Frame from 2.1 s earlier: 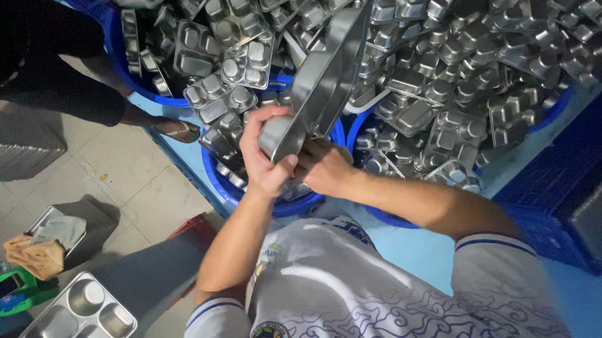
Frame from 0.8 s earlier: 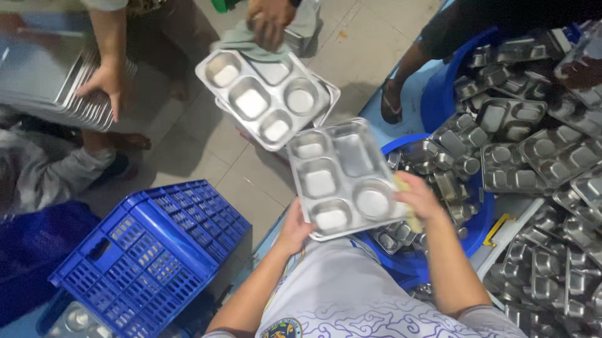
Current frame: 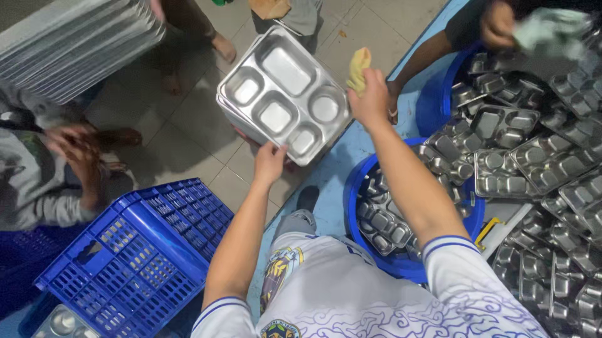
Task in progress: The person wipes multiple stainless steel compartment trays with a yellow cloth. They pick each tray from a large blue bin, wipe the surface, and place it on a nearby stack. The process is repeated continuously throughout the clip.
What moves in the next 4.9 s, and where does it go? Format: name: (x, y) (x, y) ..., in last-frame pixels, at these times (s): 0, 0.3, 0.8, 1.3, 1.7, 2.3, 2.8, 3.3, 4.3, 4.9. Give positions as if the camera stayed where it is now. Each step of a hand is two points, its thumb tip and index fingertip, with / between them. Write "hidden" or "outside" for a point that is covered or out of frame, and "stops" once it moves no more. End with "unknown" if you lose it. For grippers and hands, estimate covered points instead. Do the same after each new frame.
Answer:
yellow cloth: (358, 70) (309, 92) (278, 110) (261, 94) (316, 126) (474, 258) (495, 325) (470, 328) (464, 322) (495, 335)
steel compartment tray: (284, 94) (260, 87) (270, 77) (270, 77) (270, 77) (270, 77) hidden hidden hidden hidden
left hand: (287, 149)/(284, 149) (276, 137)/(264, 130) (252, 129)/(242, 117) (239, 135)/(263, 119) (296, 133)/(286, 117) (475, 247)/(481, 246) outside (487, 285)/(481, 279) (488, 302)/(494, 303) (570, 301)/(563, 298)
right hand: (349, 90)/(361, 73) (317, 114)/(315, 94) (273, 117)/(283, 95) (246, 133)/(257, 100) (323, 113)/(311, 107) (476, 265)/(493, 259) (476, 337)/(481, 316) outside/(482, 336) outside/(472, 328) outside/(505, 335)

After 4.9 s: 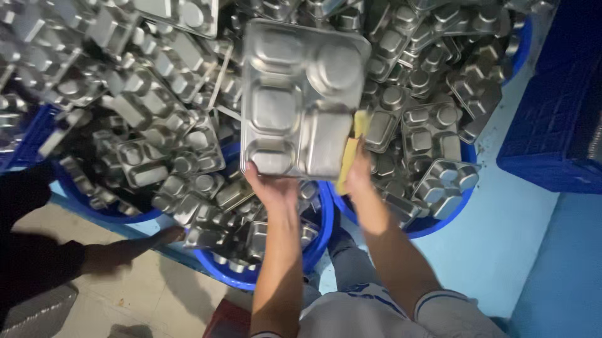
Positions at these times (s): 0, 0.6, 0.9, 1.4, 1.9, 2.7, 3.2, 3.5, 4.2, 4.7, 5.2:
yellow cloth: (352, 150) (344, 198) (368, 190) (368, 179) (259, 242) (250, 316) (300, 246) (282, 221) (306, 193) (342, 168) (345, 212)
steel compartment tray: (303, 100) (253, 157) (264, 224) (253, 239) (197, 291) outside (179, 285) (190, 323) (190, 322) (256, 268) (222, 285)
left hand: (248, 165)/(262, 143) (301, 223)/(276, 192) (124, 331)/(179, 228) (193, 290)/(197, 221) (228, 305)/(226, 227) outside/(194, 233) (175, 301)/(192, 234) (226, 335)/(213, 250) (186, 337)/(183, 272) (219, 336)/(228, 267) (175, 336)/(182, 271)
right hand: (361, 141)/(351, 135) (353, 173)/(334, 158) (362, 169)/(341, 170) (358, 173)/(330, 159) (280, 288)/(265, 234) (263, 305)/(245, 299) (304, 256)/(295, 236) (286, 243)/(275, 222) (325, 234)/(306, 189) (317, 167)/(320, 141) (343, 198)/(326, 183)

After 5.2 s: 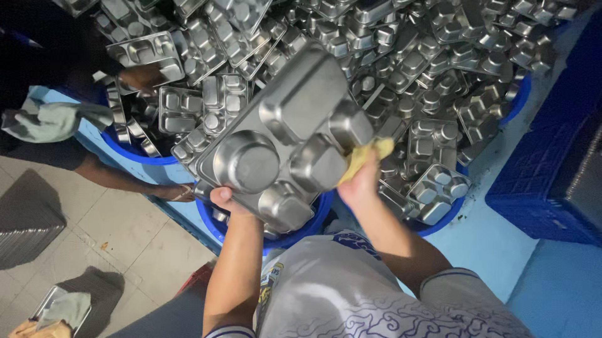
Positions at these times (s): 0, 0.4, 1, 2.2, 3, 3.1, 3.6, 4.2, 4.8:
yellow cloth: (365, 158) (330, 122) (320, 115) (333, 159) (280, 147) (285, 156) (274, 211) (287, 170) (315, 121)
steel compartment tray: (287, 141) (308, 132) (298, 178) (288, 131) (269, 162) (260, 172) (277, 167) (265, 181) (260, 191)
left hand: (225, 190)/(243, 147) (305, 212)/(302, 157) (287, 239)/(294, 170) (299, 206)/(286, 161) (264, 185)/(255, 150) (269, 190)/(254, 152) (246, 214)/(255, 161) (245, 214)/(248, 165) (249, 215)/(250, 162)
right hand: (367, 144)/(356, 133) (354, 131)/(340, 105) (323, 121)/(333, 86) (333, 142)/(330, 138) (289, 229)/(267, 183) (288, 223)/(273, 192) (292, 202)/(274, 171) (295, 190)/(284, 166) (325, 142)/(314, 133)

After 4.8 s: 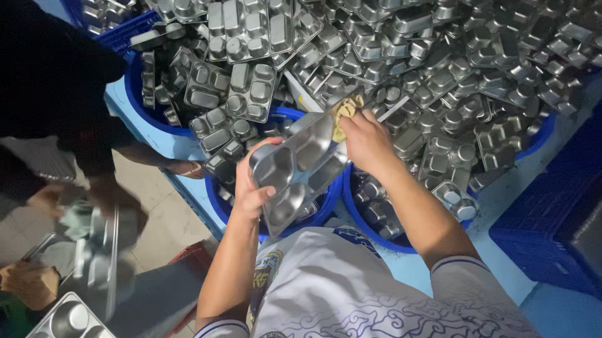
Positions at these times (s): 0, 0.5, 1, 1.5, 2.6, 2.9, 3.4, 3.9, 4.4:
yellow cloth: (345, 115) (351, 116) (327, 135) (302, 168) (235, 214) (184, 249) (138, 228) (184, 182) (286, 142)
steel compartment tray: (303, 167) (285, 166) (292, 142) (277, 150) (111, 238) (88, 307) (78, 337) stops
left hand: (273, 193)/(279, 143) (234, 167)/(248, 144) (248, 172)/(246, 140) (244, 167)/(239, 140) (131, 305)/(136, 282) (168, 299)/(154, 305) (178, 289)/(157, 305) (188, 193)/(188, 184) (274, 149)/(260, 141)
right hand: (352, 137)/(342, 127) (362, 130)/(361, 105) (326, 150)/(324, 150) (300, 170)/(299, 164) (231, 199)/(222, 198) (163, 245)/(159, 238) (132, 224)/(131, 218) (198, 183)/(190, 153) (294, 125)/(287, 119)

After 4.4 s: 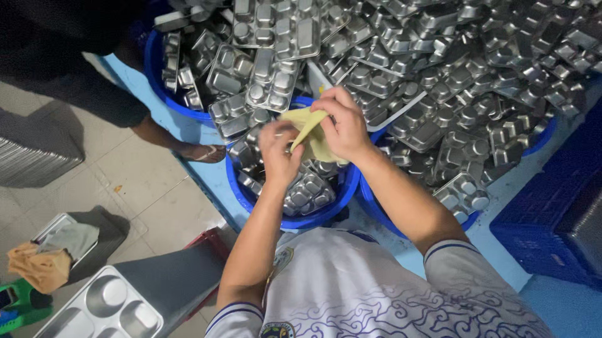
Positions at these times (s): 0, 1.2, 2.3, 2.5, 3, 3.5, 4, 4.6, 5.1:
yellow cloth: (313, 133) (355, 157) (395, 186) (395, 191) (428, 161) (407, 142) (387, 154) (350, 164) (343, 178)
steel compartment tray: hidden (403, 176) (384, 176) (388, 175) (404, 148) (432, 106) (388, 103) (383, 110) (375, 104)
left hand: (299, 140)/(285, 130) (338, 151)/(339, 155) (373, 194)/(371, 184) (366, 170)/(362, 158) (389, 122)/(384, 133) (407, 158)/(402, 139) (384, 188)/(376, 110) (343, 147)/(350, 98) (341, 146)/(342, 90)
right hand: (323, 116)/(317, 109) (343, 159)/(344, 158) (393, 190)/(399, 186) (400, 192)/(400, 196) (436, 162)/(433, 160) (398, 157)/(418, 137) (395, 152)/(375, 132) (331, 200)/(352, 164) (337, 198)/(352, 166)

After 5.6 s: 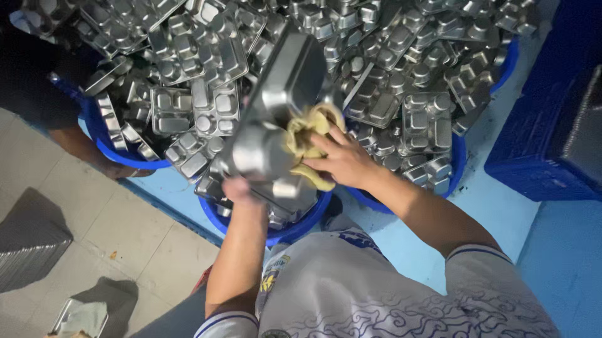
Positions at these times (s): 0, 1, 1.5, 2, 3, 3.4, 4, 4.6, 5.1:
yellow cloth: (312, 141) (337, 108) (367, 129) (331, 127) (328, 164) (335, 160) (336, 159) (296, 186) (323, 121)
steel compartment tray: (277, 122) (282, 134) (282, 155) (314, 141) (270, 138) (278, 122) (274, 106) (287, 129) (291, 145)
left hand: (240, 179)/(251, 136) (225, 189)/(236, 139) (208, 198)/(216, 142) (307, 228)/(305, 152) (220, 176)/(230, 140) (298, 206)/(320, 152) (250, 159)/(239, 134) (279, 174)/(269, 136) (272, 186)/(268, 138)
right hand: (317, 166)/(307, 158) (318, 124)/(333, 77) (359, 116)/(353, 111) (334, 137)/(329, 114) (321, 148)/(309, 153) (337, 128)/(320, 132) (322, 133)/(338, 116) (297, 185)/(272, 166) (304, 171)/(300, 133)

